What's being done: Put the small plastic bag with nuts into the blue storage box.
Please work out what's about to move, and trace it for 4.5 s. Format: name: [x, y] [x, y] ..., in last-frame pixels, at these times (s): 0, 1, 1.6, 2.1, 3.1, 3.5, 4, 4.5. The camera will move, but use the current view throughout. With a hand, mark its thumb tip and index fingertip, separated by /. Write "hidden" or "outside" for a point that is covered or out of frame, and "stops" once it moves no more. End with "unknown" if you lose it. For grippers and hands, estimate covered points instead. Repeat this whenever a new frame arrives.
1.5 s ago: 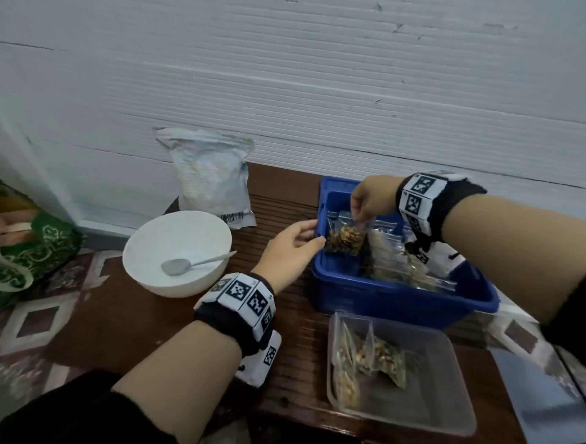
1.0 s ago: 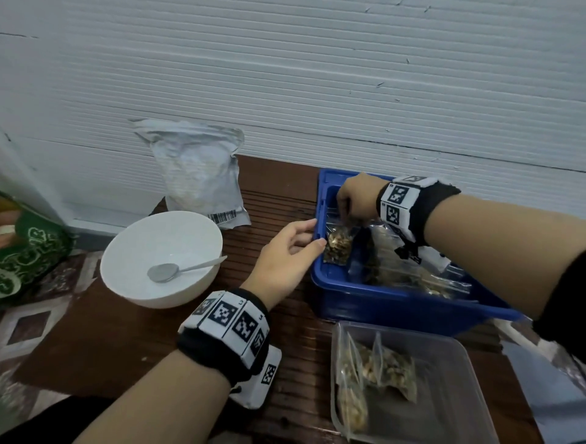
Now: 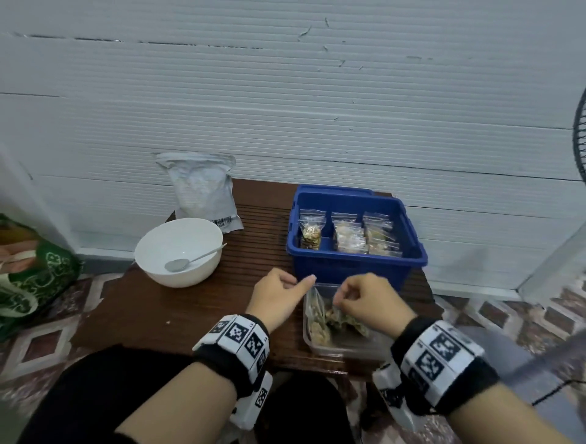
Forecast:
small plastic bag of nuts: [318, 313] [339, 289] [340, 293] [345, 289] [335, 216] [311, 235] stops
left hand: [313, 277]/[297, 284] [329, 276]/[326, 275] [333, 276]/[335, 268] [340, 275]/[334, 261] [290, 223]/[285, 219] [295, 230]/[292, 216] [294, 228]/[291, 215] [288, 238]/[286, 250]
right hand: [337, 302]/[335, 309] [351, 278]/[352, 281] [359, 284]/[359, 288] [360, 281]/[360, 285] [335, 198]/[336, 197] [317, 220]/[313, 219] [310, 217]/[311, 215] [311, 222]/[315, 221]

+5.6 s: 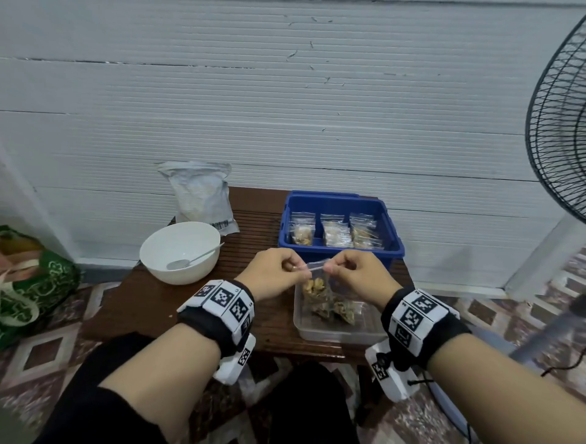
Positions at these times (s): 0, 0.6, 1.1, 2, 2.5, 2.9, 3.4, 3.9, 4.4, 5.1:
small plastic bag of nuts: [315, 285] [321, 286] [316, 280] [301, 232] [300, 241] [301, 237] stops
small plastic bag of nuts: [321, 309] [321, 309] [321, 309] [321, 309] [321, 309] [321, 309] [321, 309] [318, 305] [314, 300] [315, 301]
left hand: [312, 276]/[308, 275] [315, 273]/[311, 268] [316, 266]/[314, 265] [281, 225]/[278, 222] [282, 225]/[284, 223] [283, 226]/[282, 214] [288, 248]/[274, 235] [294, 284]/[296, 272] [306, 282]/[306, 284] [312, 285]/[309, 285]
right hand: [323, 269]/[327, 275] [328, 272]/[333, 274] [322, 268]/[323, 272] [304, 222]/[305, 223] [304, 228]/[302, 234] [299, 217]/[304, 216] [298, 255]/[311, 260] [313, 295]/[319, 294] [322, 288]/[331, 292] [319, 290]/[322, 291]

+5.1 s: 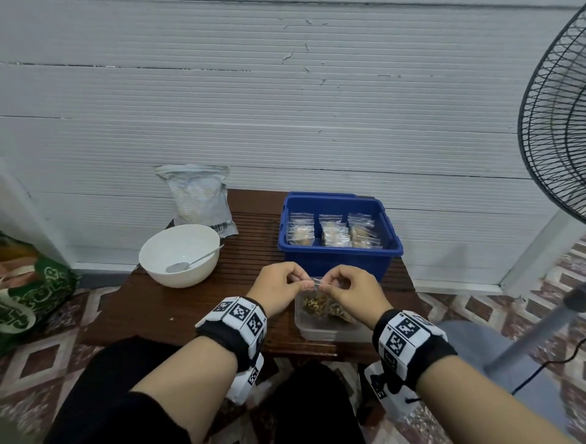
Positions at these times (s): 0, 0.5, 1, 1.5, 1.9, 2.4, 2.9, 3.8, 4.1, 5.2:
small plastic bag of nuts: [316, 300] [319, 297] [311, 215] [303, 235] [301, 241] stops
small plastic bag of nuts: [340, 312] [340, 312] [340, 312] [340, 312] [340, 312] [340, 312] [340, 312] [320, 295] [320, 294] [329, 297]
left hand: [312, 285]/[310, 285] [311, 274]/[312, 277] [275, 229]/[276, 232] [279, 224]/[277, 222] [280, 224]/[279, 220] [282, 227]/[279, 226] [286, 244]/[279, 240] [309, 277]/[313, 270] [312, 277]/[314, 280] [325, 277]/[322, 280]
right hand: [320, 290]/[323, 290] [324, 282]/[324, 285] [315, 200]/[318, 202] [302, 230]/[301, 232] [302, 235]/[299, 240] [295, 222]/[295, 222] [303, 276]/[308, 277] [332, 281]/[334, 284] stops

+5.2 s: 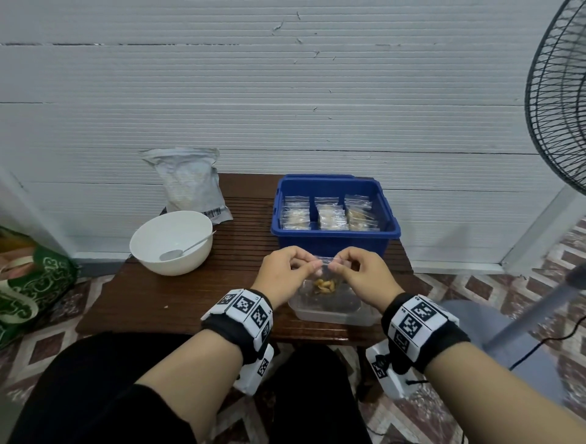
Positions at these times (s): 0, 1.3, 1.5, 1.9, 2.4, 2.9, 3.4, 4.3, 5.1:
small plastic bag of nuts: [324, 282] [326, 268] [323, 252] [311, 199] [298, 223] [295, 228] stops
blue box lid with handle: [319, 177] [319, 177] [319, 177] [319, 177] [319, 177] [319, 177] [319, 177] [318, 180] [329, 151]
left hand: [319, 262]/[316, 265] [319, 248]/[319, 249] [310, 232]/[311, 236] [272, 206]/[272, 206] [277, 201]/[273, 194] [277, 201]/[271, 191] [270, 185]/[267, 184] [288, 175]/[280, 177] [290, 157]/[284, 144]
right hand: [327, 268]/[331, 271] [327, 249]/[328, 254] [325, 235]/[326, 240] [313, 176]/[314, 184] [294, 213]/[295, 214] [293, 226]/[288, 230] [301, 182]/[304, 186] [359, 191]/[363, 184] [370, 157]/[369, 145]

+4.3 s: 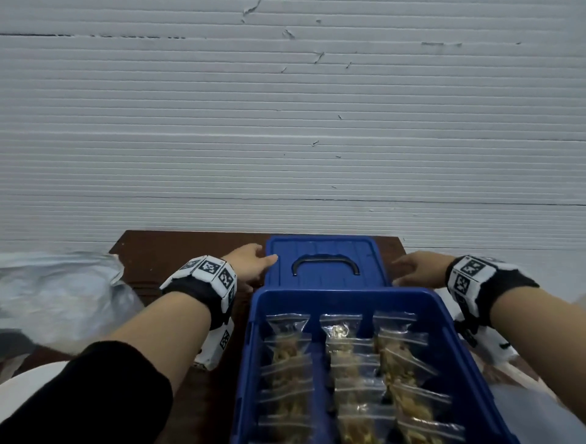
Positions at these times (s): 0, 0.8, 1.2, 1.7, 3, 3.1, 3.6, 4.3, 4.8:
blue box lid with handle: [325, 263] [345, 224] [363, 239] [374, 373] [338, 298] [336, 292] [336, 294] [340, 301] [340, 301]
blue storage box: [357, 375] [357, 375] [357, 375] [357, 375] [334, 365] [331, 359] [335, 361] [340, 382] [340, 382]
left hand: [276, 257]/[265, 252] [279, 234]/[270, 206] [274, 245]/[265, 208] [262, 382]/[259, 330] [245, 300]/[234, 269] [244, 294]/[235, 263] [251, 297]/[233, 272] outside outside
right hand: [392, 284]/[393, 265] [415, 237]/[407, 212] [455, 253]/[439, 228] [497, 398]/[468, 349] [447, 335]/[422, 295] [440, 328]/[420, 288] [432, 314]/[427, 285] outside outside

